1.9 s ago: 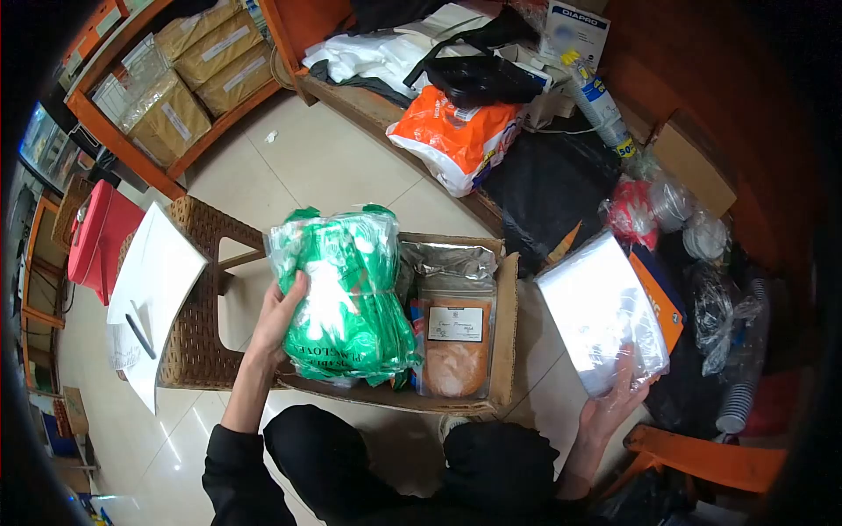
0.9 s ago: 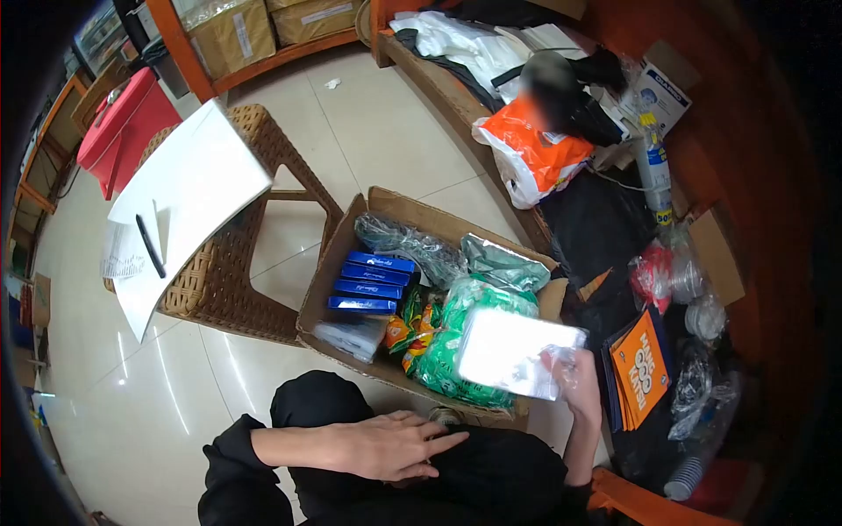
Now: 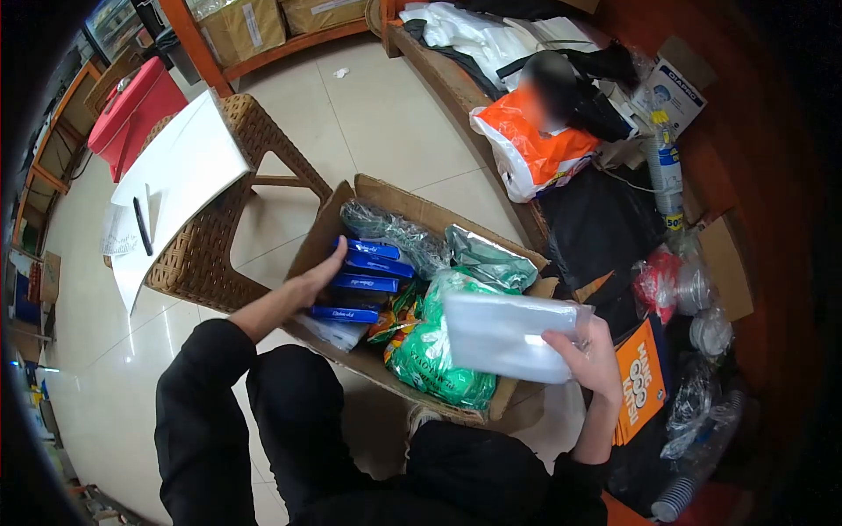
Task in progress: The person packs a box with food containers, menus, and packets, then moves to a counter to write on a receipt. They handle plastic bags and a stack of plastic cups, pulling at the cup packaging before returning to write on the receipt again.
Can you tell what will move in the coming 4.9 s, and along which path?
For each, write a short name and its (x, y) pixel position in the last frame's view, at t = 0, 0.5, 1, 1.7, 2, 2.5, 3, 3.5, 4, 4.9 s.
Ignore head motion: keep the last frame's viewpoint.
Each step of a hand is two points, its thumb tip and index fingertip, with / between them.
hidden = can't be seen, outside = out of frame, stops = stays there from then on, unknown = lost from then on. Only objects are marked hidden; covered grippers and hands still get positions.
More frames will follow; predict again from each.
large pack of clear plastic bags: (513, 337) (512, 377) (772, 432) hidden hidden hidden hidden hidden hidden hidden
stack of orange and navy menus: (639, 381) (639, 381) (639, 381) (639, 381) (625, 375) (614, 367) (613, 379) (607, 217) (317, 316) (364, 281)
bunch of small blue boxes: (362, 279) (373, 288) (371, 289) (378, 295) (374, 297) (372, 301) (376, 297) (381, 298) hidden hidden
left hand: (346, 237)/(354, 264) (368, 252)/(380, 279) (372, 255)/(395, 291) (369, 260)/(391, 295) (361, 258)/(381, 298) (363, 271)/(375, 306) (363, 264)/(373, 299) (375, 269)/(383, 303) (369, 324)/(375, 327) (408, 398)/(427, 378)
right hand: (548, 337)/(548, 323) (541, 387)/(541, 370) unknown

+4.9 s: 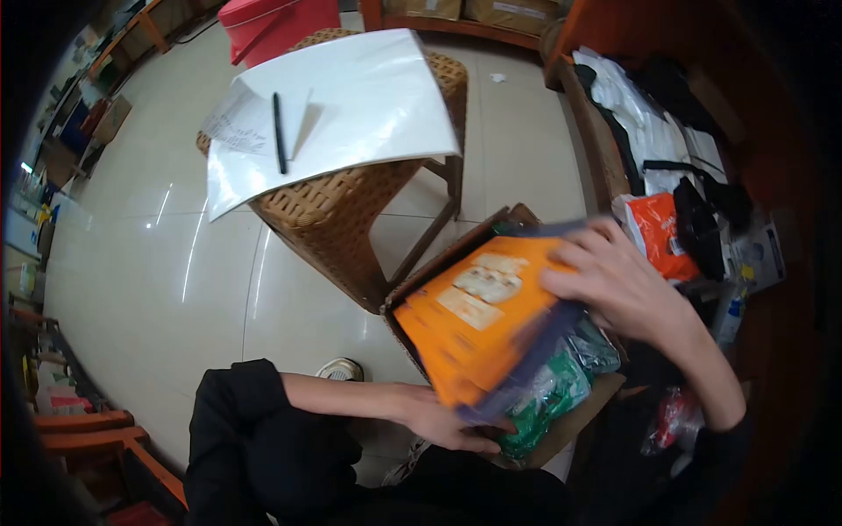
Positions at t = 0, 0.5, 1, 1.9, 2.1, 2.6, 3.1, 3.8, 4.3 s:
stack of orange and navy menus: (487, 309) (447, 266) (458, 237) (470, 230) (493, 234) (515, 246) (517, 240) (481, 234) (469, 244)
bunch of small blue boxes: hidden (477, 336) (477, 336) (477, 336) (477, 336) (457, 349) (461, 348) (475, 353) (492, 349)
crinkled clear bag of dark items: hidden hidden hidden hidden (560, 366) (627, 362) stops
left hand: (493, 438)/(512, 424) (427, 324)/(456, 201) (424, 315)/(423, 234) (447, 294)/(470, 220) (478, 307)/(512, 224) (500, 304)/(551, 222) (496, 299)/(547, 219) (453, 300)/(477, 225) (493, 324)/(467, 227)
right hand: (578, 290)/(551, 282) (521, 244)/(489, 214) (525, 287)/(535, 247) (479, 323)/(479, 279) (472, 299)/(469, 298) (425, 321)/(446, 300) (450, 334)/(428, 310) (436, 361)/(428, 336) (449, 313)/(466, 278)

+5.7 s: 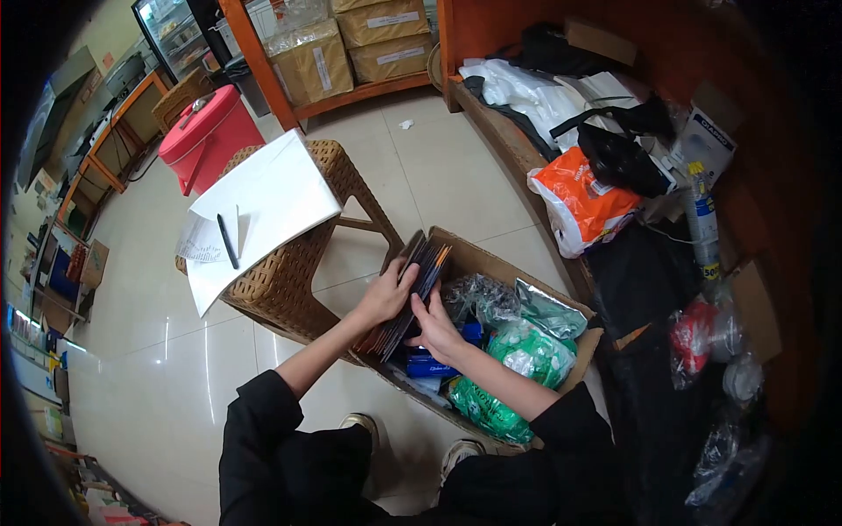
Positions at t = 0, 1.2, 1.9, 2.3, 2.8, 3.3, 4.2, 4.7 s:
bundle of green plastic bags: (513, 375) (513, 375) (513, 375) (523, 387) (664, 338) (701, 386) stops
stack of orange and navy menus: (410, 292) (401, 281) (406, 288) (403, 293) (405, 271) (630, 288) stops
black compartment food tray: (622, 159) (622, 159) (526, 273) (475, 333) stops
open cardboard box: (474, 339) (474, 339) (474, 339) (474, 339) (474, 339) (481, 343) (594, 309) (661, 284)
left hand: (415, 274)/(405, 275) (428, 293)/(441, 253) (437, 299)/(448, 258) (418, 297)/(415, 254) (410, 334)/(422, 288) (383, 304)/(383, 294) (386, 340)/(381, 331) (693, 336)/(631, 324)
right hand: (413, 295)/(433, 274) (635, 216)/(625, 219) (564, 324)/(567, 304) (523, 354)/(545, 346) (696, 353)/(699, 344) (556, 388)/(569, 382) (728, 273)/(723, 268) (731, 253)/(729, 249)

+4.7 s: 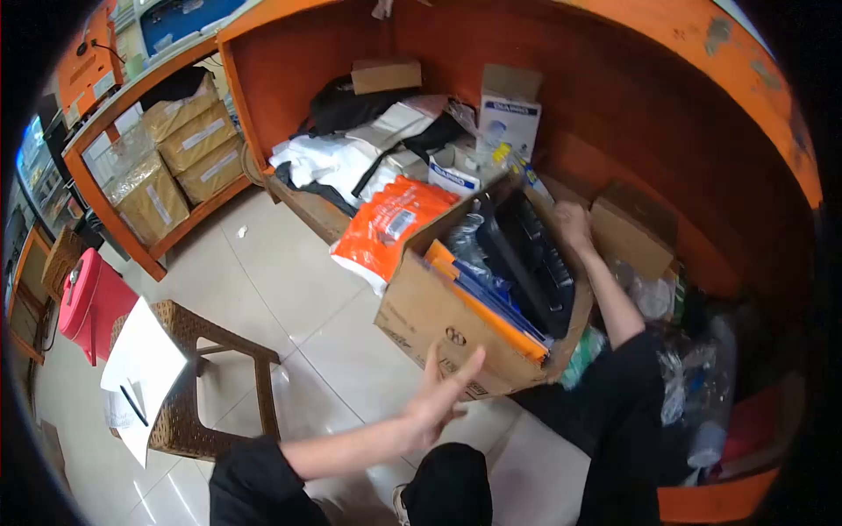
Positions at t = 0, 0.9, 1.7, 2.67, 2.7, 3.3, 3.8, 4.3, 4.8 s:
open cardboard box: (484, 289) (464, 291) (464, 291) hidden hidden hidden hidden hidden hidden
glossy white sheet: (141, 371) (129, 377) (146, 466) hidden hidden hidden hidden hidden hidden
black pen: (134, 405) (134, 405) outside hidden hidden hidden hidden hidden hidden
paper receipt: (122, 409) (122, 409) (109, 468) hidden hidden hidden hidden hidden hidden
left hand: (484, 350)/(444, 351) (132, 421)/(114, 417) (106, 466)/(111, 445) unknown
right hand: (560, 215)/(557, 212) (129, 359)/(133, 349) outside unknown

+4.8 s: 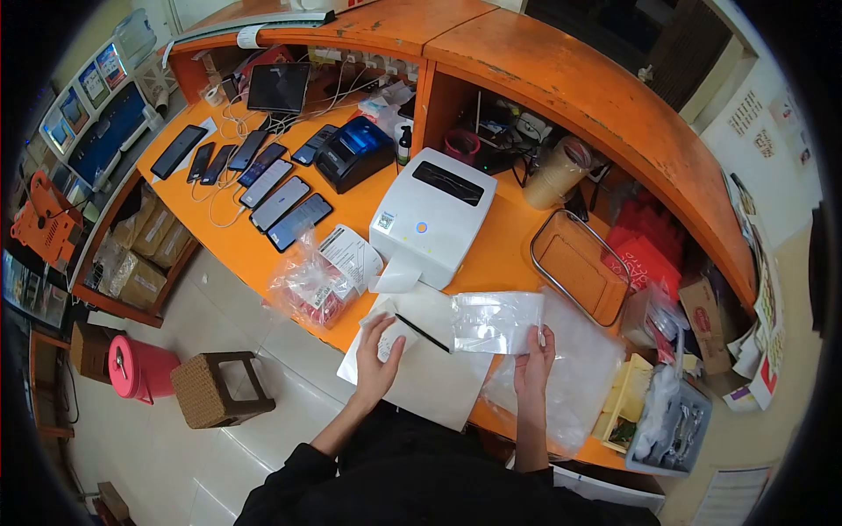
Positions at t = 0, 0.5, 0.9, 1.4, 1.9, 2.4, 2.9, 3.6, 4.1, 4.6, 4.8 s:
small bundle of clear carrier bags: (497, 322) (488, 348) (500, 378) (520, 383) (520, 390) (543, 355) (518, 384) (514, 428) (520, 446) (500, 445) (500, 443)
left hand: (406, 342)/(391, 316) (474, 346)/(472, 349) (504, 349)/(493, 374) (527, 364)/(514, 369) (541, 360)/(530, 363) (539, 352)/(549, 328) (483, 399)/(489, 383) (523, 430)/(551, 384) (509, 458)/(513, 458) (490, 462)/(496, 464) (476, 462)/(483, 459)
right hand: (536, 330)/(540, 324) (526, 350)/(542, 330) (529, 391)/(527, 377) (542, 407)/(540, 393) (539, 400)/(540, 383) (569, 362)/(566, 358) (544, 387)/(543, 385) (539, 435)/(533, 422) (527, 447)/(519, 432) (506, 453)/(504, 438) (515, 451)/(512, 440)

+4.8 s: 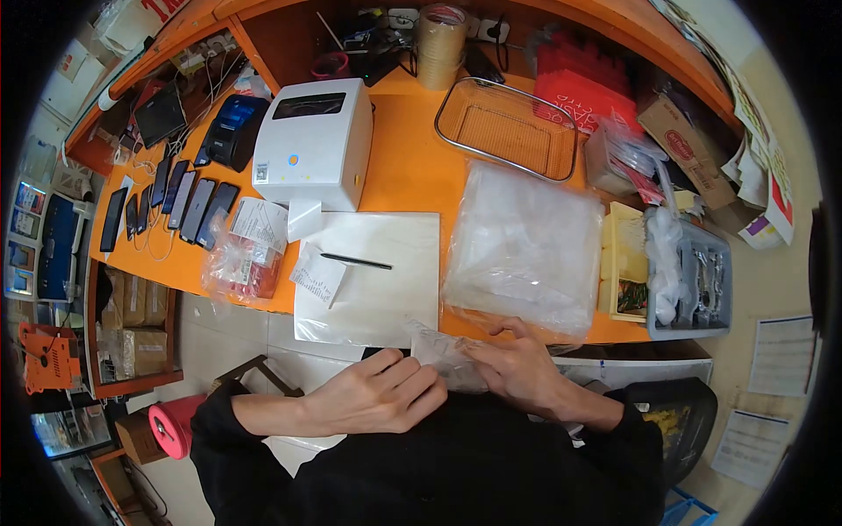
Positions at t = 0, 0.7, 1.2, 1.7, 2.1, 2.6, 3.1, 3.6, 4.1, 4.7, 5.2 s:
small bundle of clear carrier bags: (445, 359) (460, 310) (467, 305) (472, 287) (466, 287) (540, 229) (553, 194) (560, 204) (454, 264) (428, 261) (444, 290)
clear wrapper with blue print: hidden hidden hidden hidden hidden (435, 279) (408, 241) (373, 233) stops
left hand: (414, 392)/(419, 387) (448, 349)/(445, 270) (439, 353)/(436, 272) (424, 343)/(422, 265) (426, 338)/(420, 268) (425, 305)/(416, 244) (390, 257)/(379, 222) (533, 237)/(554, 198) (462, 262)/(484, 255) (425, 258)/(423, 247) (374, 314)/(379, 311)
right hand: (473, 364)/(462, 351) (474, 297)/(471, 293) (493, 294)/(487, 290) (511, 271)/(503, 266) (495, 278)/(489, 273) (604, 204)/(599, 201) (618, 166)/(612, 146) (605, 149)/(595, 142) (475, 197)/(480, 177) (431, 250)/(436, 236) (440, 272)/(427, 259)

